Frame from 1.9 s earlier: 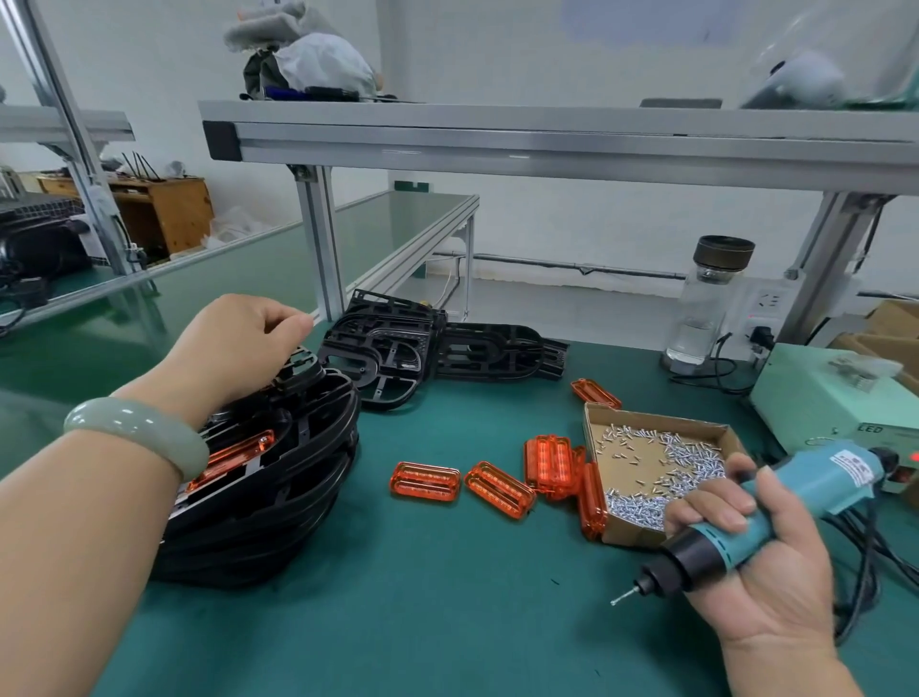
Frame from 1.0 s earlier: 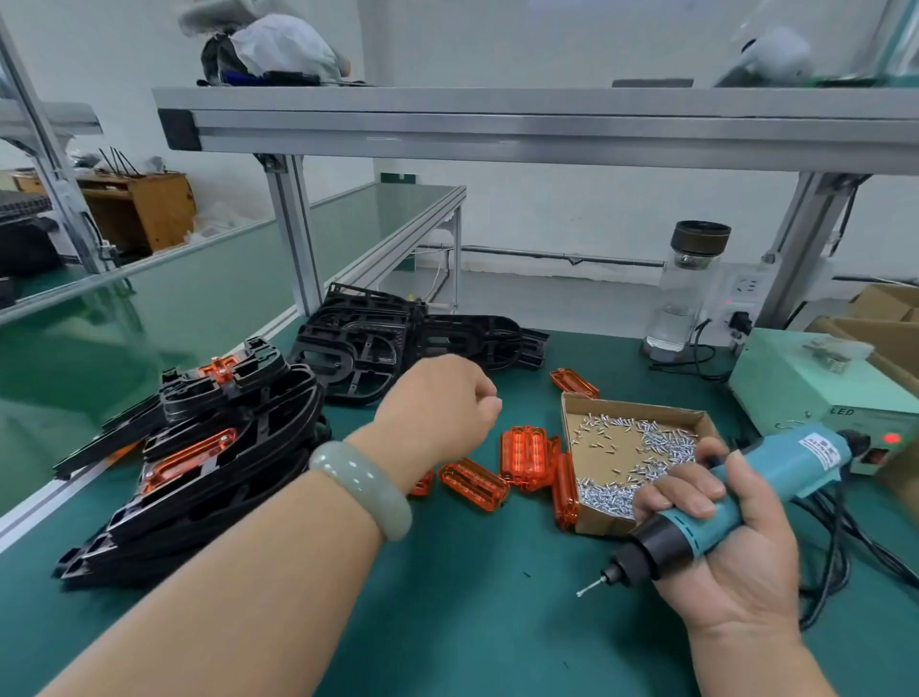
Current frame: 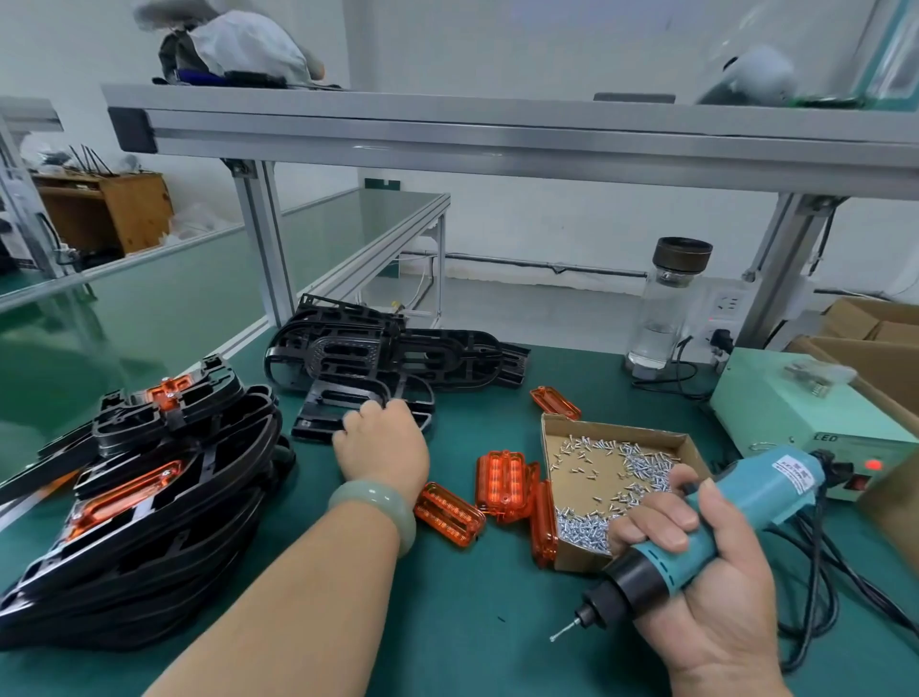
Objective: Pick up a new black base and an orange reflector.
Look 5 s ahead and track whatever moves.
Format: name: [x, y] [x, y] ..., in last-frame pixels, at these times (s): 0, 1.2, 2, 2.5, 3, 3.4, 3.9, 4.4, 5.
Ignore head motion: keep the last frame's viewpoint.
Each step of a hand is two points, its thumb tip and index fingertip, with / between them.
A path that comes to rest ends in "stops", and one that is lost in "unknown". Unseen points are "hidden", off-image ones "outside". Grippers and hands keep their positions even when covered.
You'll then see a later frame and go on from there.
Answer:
teal electric screwdriver: [708, 532] [738, 544] [756, 548] [744, 546] [743, 545] [740, 546] stops
black plastic base: [362, 407] [467, 497] [495, 624] stops
orange reflector: [503, 480] [503, 480] [503, 480] [503, 475] [503, 470] [469, 496] [467, 518] [451, 505] [459, 511]
left hand: [392, 423]/[396, 404] [460, 558]/[475, 513] [514, 677]/[534, 594] [569, 484]/[538, 468] [486, 451]/[487, 463] [454, 491]/[462, 477] [469, 540]/[479, 471] [476, 524]/[455, 444] [490, 548]/[463, 448]
right hand: [694, 481]/[683, 473] [735, 487]/[725, 482] [756, 489]/[744, 485] [744, 485]/[733, 482] [742, 485]/[731, 482] [737, 488]/[726, 485] stops

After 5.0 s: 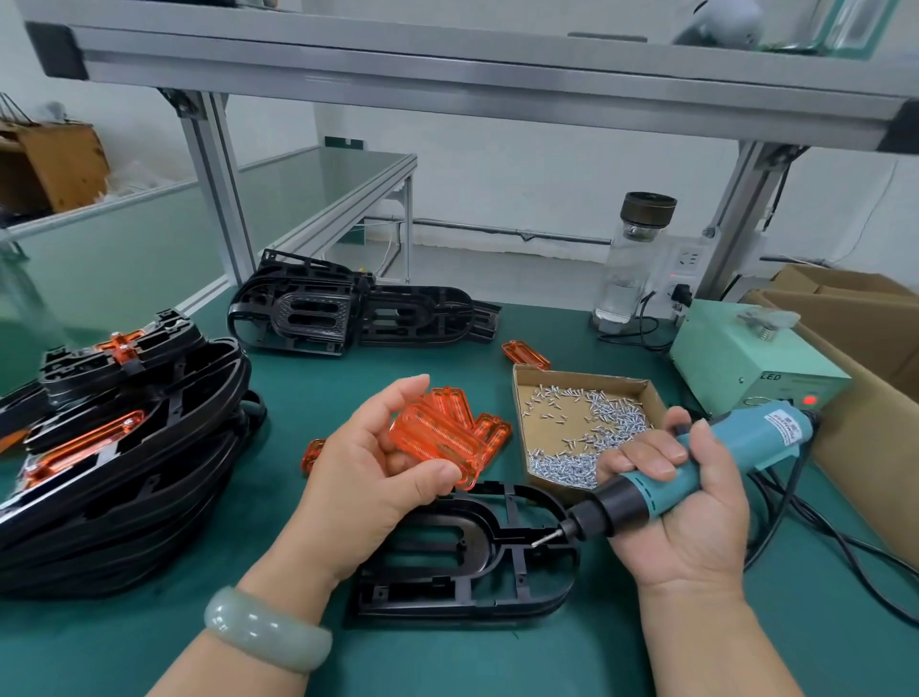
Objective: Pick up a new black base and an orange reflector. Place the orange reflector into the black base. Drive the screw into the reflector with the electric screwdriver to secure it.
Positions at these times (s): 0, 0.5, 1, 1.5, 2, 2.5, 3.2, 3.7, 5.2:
teal electric screwdriver: [689, 470] [689, 470] [685, 468] [686, 469] [687, 470] [686, 471] [685, 469] [675, 468] [663, 467]
black plastic base: [465, 553] [465, 553] [465, 553] [465, 553] [465, 553] [465, 553] [486, 560] [496, 564] [496, 564]
orange reflector: [437, 446] [426, 440] [419, 478] [424, 507] [433, 540] [433, 542] [453, 556] [473, 553] [473, 553]
left hand: [467, 478]/[438, 388] [447, 470]/[429, 387] [415, 437]/[410, 441] [396, 487]/[395, 464] [417, 510]/[397, 508] [420, 523]/[413, 519] [446, 537]/[431, 549] [539, 437]/[542, 415] [547, 373]/[551, 364]
right hand: [690, 418]/[680, 418] [688, 420]/[678, 418] [683, 417]/[674, 415] [686, 417]/[676, 415] [683, 418]/[677, 417] [681, 418]/[675, 417] [680, 418]/[670, 416] [668, 416]/[662, 414] [650, 415]/[643, 408]

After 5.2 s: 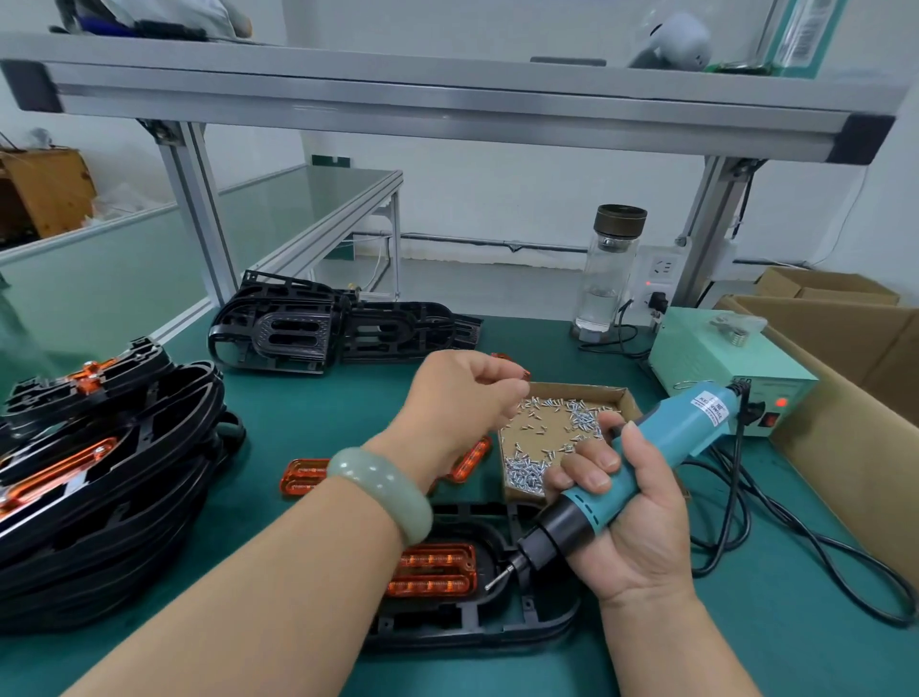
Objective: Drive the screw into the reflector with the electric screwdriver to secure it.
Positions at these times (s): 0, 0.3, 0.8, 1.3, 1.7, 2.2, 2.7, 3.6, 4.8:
teal electric screwdriver: [632, 474] [637, 474] [655, 471] [653, 473] [649, 473] [652, 473] [671, 461] [669, 435] [558, 383]
black plastic base: [471, 579] [471, 579] [471, 579] [471, 579] [471, 579] [471, 579] [488, 586] stops
orange reflector: [431, 571] [431, 571] [431, 571] [431, 571] [431, 571] [431, 571] [465, 575] [471, 577] [473, 581]
small silver screw: hidden hidden hidden [476, 505] [481, 504] [469, 506] [486, 540] [489, 569] hidden
left hand: [520, 385]/[522, 376] [417, 429]/[426, 409] [443, 486]/[463, 482] [467, 501]/[483, 498] [472, 504]/[485, 509] [478, 512]/[477, 487] [474, 561]/[482, 542] [475, 562]/[479, 554] [479, 563]/[487, 548]
right hand: [618, 424]/[611, 417] [626, 423]/[622, 418] [661, 419]/[648, 422] [656, 418]/[647, 420] [650, 419]/[643, 429] [653, 418]/[643, 423] [637, 413]/[643, 424] [590, 422]/[599, 410] [480, 426]/[488, 409]

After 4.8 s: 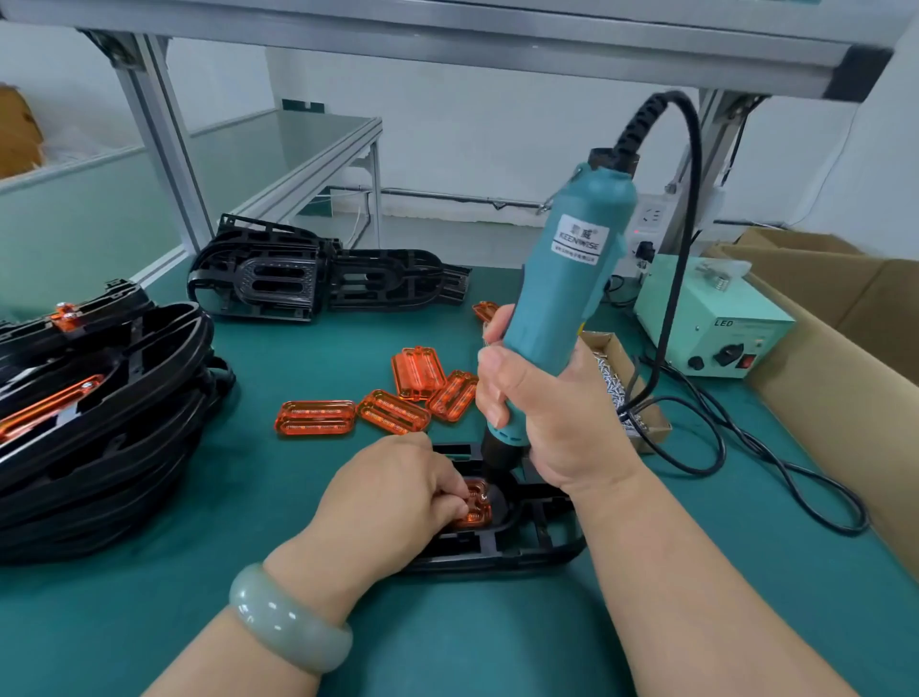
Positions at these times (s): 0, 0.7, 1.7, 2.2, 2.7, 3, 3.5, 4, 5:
teal electric screwdriver: [557, 309] [534, 316] [654, 364] [656, 372] [643, 371] [648, 371] [650, 375] [657, 389] [637, 395]
left hand: [474, 491]/[481, 478] [475, 490]/[479, 479] [476, 475]/[471, 491] [534, 365]/[549, 349] [533, 396]/[533, 395] [544, 370]/[553, 382] [484, 365]/[502, 351] [442, 441]/[448, 408] [463, 437]/[476, 421]
right hand: [479, 353]/[487, 336] [459, 367]/[458, 336] [609, 347]/[595, 328] [617, 348]/[604, 331] [611, 348]/[595, 334] [614, 348]/[600, 336] [619, 347]/[609, 337] [640, 345]/[639, 345] [624, 348]/[621, 347]

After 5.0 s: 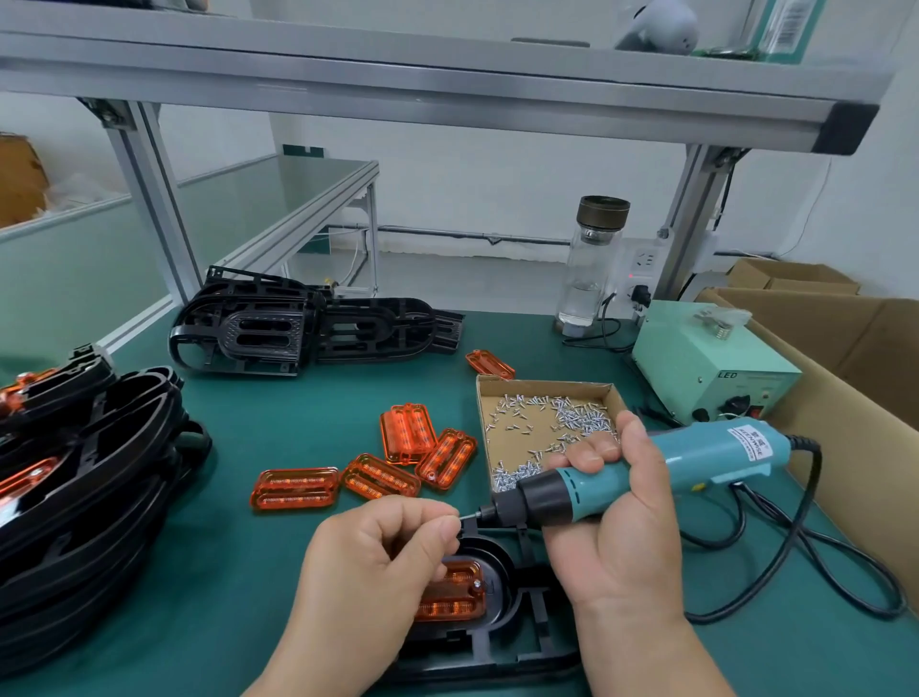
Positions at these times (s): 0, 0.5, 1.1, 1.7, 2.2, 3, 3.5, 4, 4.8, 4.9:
teal electric screwdriver: [643, 471] [636, 474] [628, 478] [643, 474] [625, 457] [610, 441] [450, 392] [468, 400] [446, 418] [440, 417]
black plastic base: [481, 604] [481, 604] [481, 604] [477, 597] [503, 609] [501, 609] stops
orange reflector: [448, 592] [448, 592] [448, 592] [435, 591] [469, 601] stops
small silver screw: [461, 519] [461, 523] [463, 526] [450, 530] [429, 588] [418, 609] hidden hidden hidden hidden
left hand: [453, 520]/[466, 507] [450, 524]/[465, 529] [464, 528]/[468, 543] [400, 595]/[403, 561] [453, 643]/[438, 583] [449, 639]/[433, 584] [451, 639]/[434, 594] [456, 634]/[432, 588] [457, 623]/[414, 598] [459, 624]/[427, 593]
right hand: [626, 419]/[623, 416] [622, 423]/[623, 421] [617, 424]/[618, 431] [621, 415]/[628, 433] [562, 419]/[573, 420] [516, 437]/[527, 421] [371, 460]/[376, 421] [391, 458]/[397, 445] [368, 487]/[362, 448] [368, 482]/[362, 445]

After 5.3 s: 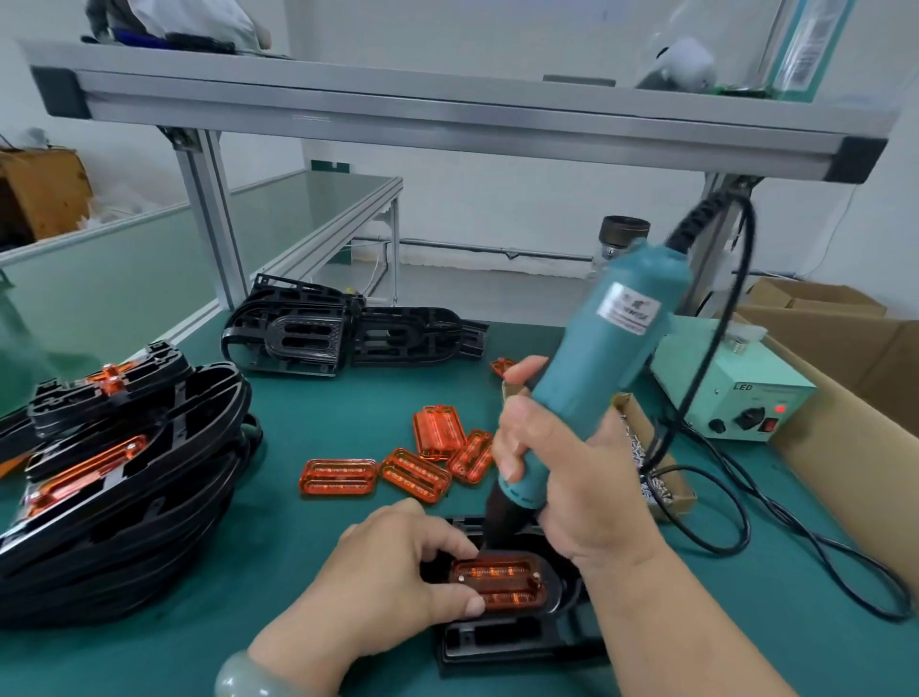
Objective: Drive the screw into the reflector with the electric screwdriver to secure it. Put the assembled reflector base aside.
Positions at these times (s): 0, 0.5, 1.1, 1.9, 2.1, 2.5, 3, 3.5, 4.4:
teal electric screwdriver: [586, 381] [695, 448] [704, 457] [688, 455] [690, 455] [679, 457] [673, 457] stops
black plastic base: [531, 595] [514, 582] [462, 579] [330, 541] [324, 519] [310, 493] [301, 493] [301, 493] [286, 488]
orange reflector: [497, 583] [472, 574] [385, 547] [272, 512] [296, 487] [311, 460] [306, 452] [308, 450] [295, 444]
left hand: [493, 606]/[488, 564] [466, 592]/[460, 546] [488, 632]/[500, 506] [412, 518]/[386, 469] [453, 513]/[398, 487] [383, 524]/[384, 460] [346, 496]/[364, 455] [342, 494]/[363, 454] [328, 495]/[350, 455]
right hand: [498, 407]/[509, 381] [651, 421]/[654, 409] [676, 420]/[679, 414] [659, 423]/[661, 415] [658, 424]/[661, 415] [651, 425]/[651, 417] [644, 425]/[643, 418] [646, 425]/[645, 419] [637, 426]/[637, 418]

